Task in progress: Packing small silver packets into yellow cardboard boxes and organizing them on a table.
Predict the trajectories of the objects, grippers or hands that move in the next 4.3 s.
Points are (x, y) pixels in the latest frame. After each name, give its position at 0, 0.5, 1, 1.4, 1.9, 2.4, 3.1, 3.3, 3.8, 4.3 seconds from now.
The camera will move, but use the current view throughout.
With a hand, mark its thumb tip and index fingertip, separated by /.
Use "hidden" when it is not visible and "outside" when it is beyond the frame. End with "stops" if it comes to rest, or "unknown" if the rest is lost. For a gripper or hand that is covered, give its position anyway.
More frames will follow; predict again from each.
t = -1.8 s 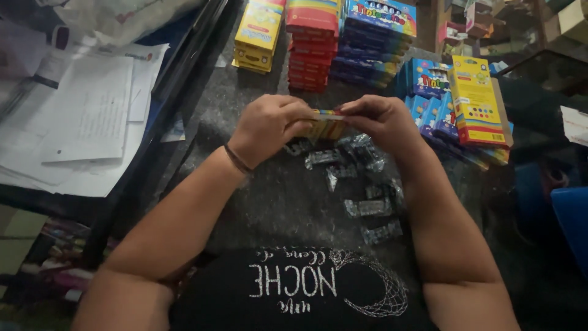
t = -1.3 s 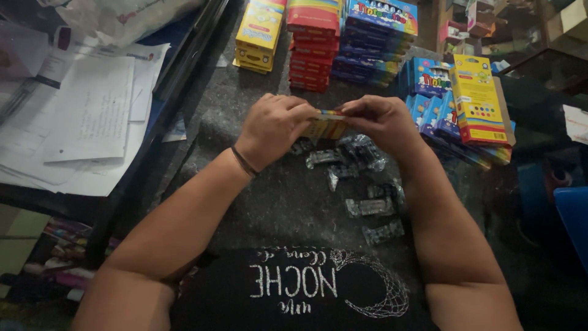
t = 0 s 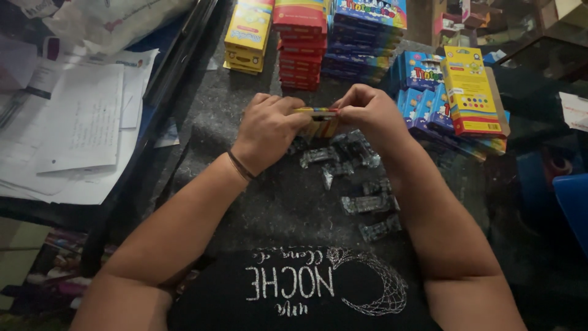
yellow cardboard box: (318, 121) (318, 123) (318, 123) (311, 123) (297, 123) (297, 123) (302, 127) (298, 128) (301, 128) (291, 128)
left hand: (309, 121)/(309, 123) (303, 117)/(313, 113) (306, 122)/(307, 113) (297, 106)/(296, 115) (279, 118)/(282, 112) (281, 119)/(280, 111) (294, 133)/(283, 126) (292, 134)/(281, 128) (295, 130)/(286, 111) (290, 124)/(290, 127)
right hand: (337, 117)/(336, 113) (337, 124)/(331, 116) (335, 130)/(331, 120) (330, 128)/(332, 121) (325, 123)/(327, 113) (323, 122)/(330, 121) (319, 131)/(323, 128) (316, 132)/(309, 114) (313, 129)/(311, 120) (313, 127)/(313, 122)

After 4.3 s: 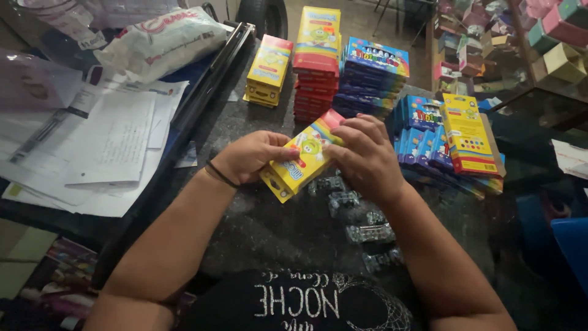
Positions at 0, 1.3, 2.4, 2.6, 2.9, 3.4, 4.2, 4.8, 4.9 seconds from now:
yellow cardboard box: (304, 156) (290, 133) (250, 139) stops
yellow cardboard box: (469, 134) (469, 134) (469, 134) (469, 134) (469, 134) (495, 139) (360, 141) (331, 125) (335, 130)
small silver packet: (303, 174) (303, 174) (303, 174) (303, 174) (315, 173) (324, 170) (321, 183) (319, 193) (319, 193)
left hand: (302, 153)/(301, 156) (299, 138)/(296, 133) (256, 124)/(242, 108) (298, 154)/(296, 144) (314, 187)/(318, 165) (331, 181)/(329, 158) (371, 157)/(361, 150) (340, 153)/(302, 133) (345, 157)/(307, 134)
right hand: (324, 157)/(324, 152) (312, 170)/(306, 152) (413, 136)/(410, 123) (434, 187)/(425, 171) (447, 225)/(446, 214) (447, 156)/(492, 149) (348, 213)/(346, 186) (360, 192)/(363, 172) (360, 194)/(363, 175)

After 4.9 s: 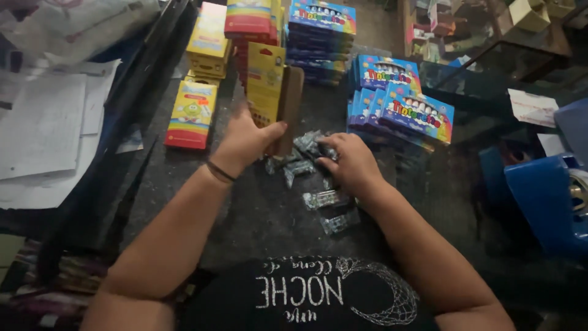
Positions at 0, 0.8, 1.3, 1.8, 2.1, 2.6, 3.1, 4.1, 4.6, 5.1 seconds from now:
yellow cardboard box: (270, 94) (270, 91) (265, 90) (265, 92) (265, 90) (269, 95) (271, 99) (249, 83) (257, 89) (263, 92)
small silver packet: (321, 144) (328, 133) (312, 107) (298, 126) (308, 128) hidden hidden hidden hidden hidden
small silver packet: (305, 148) (305, 148) (305, 148) (305, 148) (305, 148) (305, 148) (302, 149) (298, 151) (319, 93) (299, 105)
left hand: (293, 124)/(257, 104) (295, 126)/(261, 104) (303, 130)/(262, 109) (301, 129)/(262, 103) (305, 129)/(276, 105) (273, 101)/(279, 100) (267, 96)/(280, 101) (267, 100)/(262, 94) (258, 94)/(271, 96) (261, 98)/(270, 101)
right hand: (320, 161)/(321, 142) (334, 147)/(334, 125) (319, 115)/(324, 98) (293, 130)/(293, 110) (294, 128)/(300, 117) (296, 129)/(293, 96) (298, 165)/(288, 111) (304, 153)/(309, 143) (328, 105)/(335, 100) (311, 117)/(315, 106)

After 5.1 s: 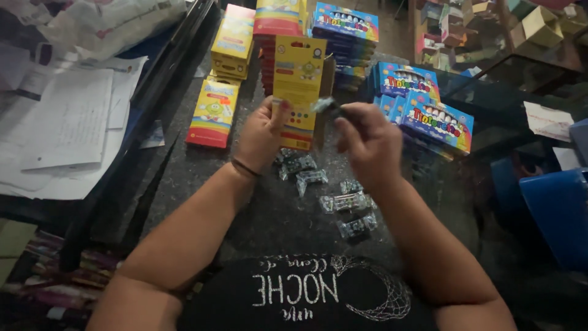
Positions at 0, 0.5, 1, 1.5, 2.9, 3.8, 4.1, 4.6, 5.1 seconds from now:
yellow cardboard box: (299, 93) (300, 94) (303, 96) (302, 95) (304, 97) (309, 102) (313, 107) (315, 113) (294, 92)
small silver packet: (299, 165) (299, 165) (299, 165) (299, 165) (338, 107) hidden hidden hidden hidden
left hand: (287, 99)/(294, 103) (289, 97)/(299, 102) (294, 99)/(302, 108) (309, 113)/(299, 107) (297, 98)/(301, 114) (295, 100)/(307, 109) (292, 97)/(308, 121) (293, 95)/(307, 129) (297, 98)/(294, 117)
right hand: (337, 120)/(341, 110) (337, 120)/(342, 116) (319, 144)/(318, 118) (318, 134)/(313, 128) (345, 114)/(349, 114) (320, 135)/(325, 112) (318, 141)/(322, 120) (309, 158)/(314, 142) (320, 136)/(320, 123)

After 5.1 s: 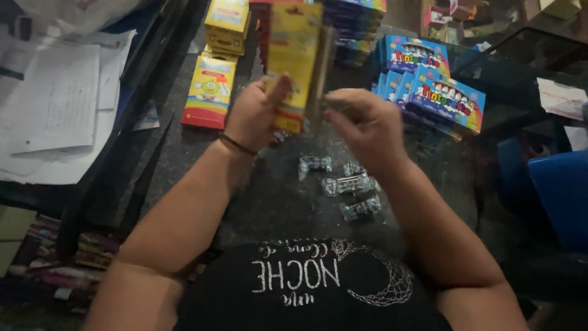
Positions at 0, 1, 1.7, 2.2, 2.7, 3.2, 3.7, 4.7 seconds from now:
yellow cardboard box: (295, 67) (292, 66) (301, 72) (310, 80) (313, 85) (315, 84) (309, 88) (315, 93)
small silver packet: (315, 165) (301, 147) (331, 81) (348, 74) (342, 85) (338, 95) (336, 99) (338, 101)
left hand: (298, 73)/(295, 94) (289, 62)/(294, 80) (294, 70)/(300, 96) (303, 81)/(305, 104) (310, 91)/(311, 103) (308, 83)/(312, 108) (295, 78)/(305, 104) (301, 83)/(312, 107)
right hand: (322, 115)/(323, 101) (295, 153)/(297, 121) (333, 85)/(337, 64) (341, 80)/(351, 66) (335, 85)/(337, 78) (332, 91)/(334, 80) (333, 116)/(333, 82) (325, 115)/(329, 90)

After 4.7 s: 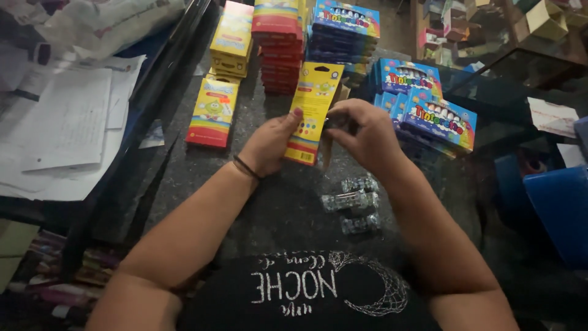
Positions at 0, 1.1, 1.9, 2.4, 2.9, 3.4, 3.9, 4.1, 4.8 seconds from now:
yellow cardboard box: (313, 114) (314, 115) (304, 104) (318, 116) (318, 119) (324, 120) (330, 125) stops
small silver packet: (358, 184) (358, 184) (366, 191) (358, 188) (368, 115) (360, 118) (363, 124) stops
left hand: (300, 105)/(310, 126) (315, 120)/(313, 123) (305, 110)/(302, 112) (315, 124)/(313, 120) (316, 129)/(316, 124) (325, 133)/(321, 124) (332, 142)/(325, 129) (331, 140)/(326, 131) (331, 137)/(326, 136)
right hand: (323, 134)/(326, 111) (326, 133)/(323, 90) (364, 190)/(364, 171) (367, 199)/(364, 179) (355, 130)/(366, 96) (355, 119)/(361, 112) (352, 120)/(359, 112) (355, 119)/(363, 111) (348, 130)/(358, 107)

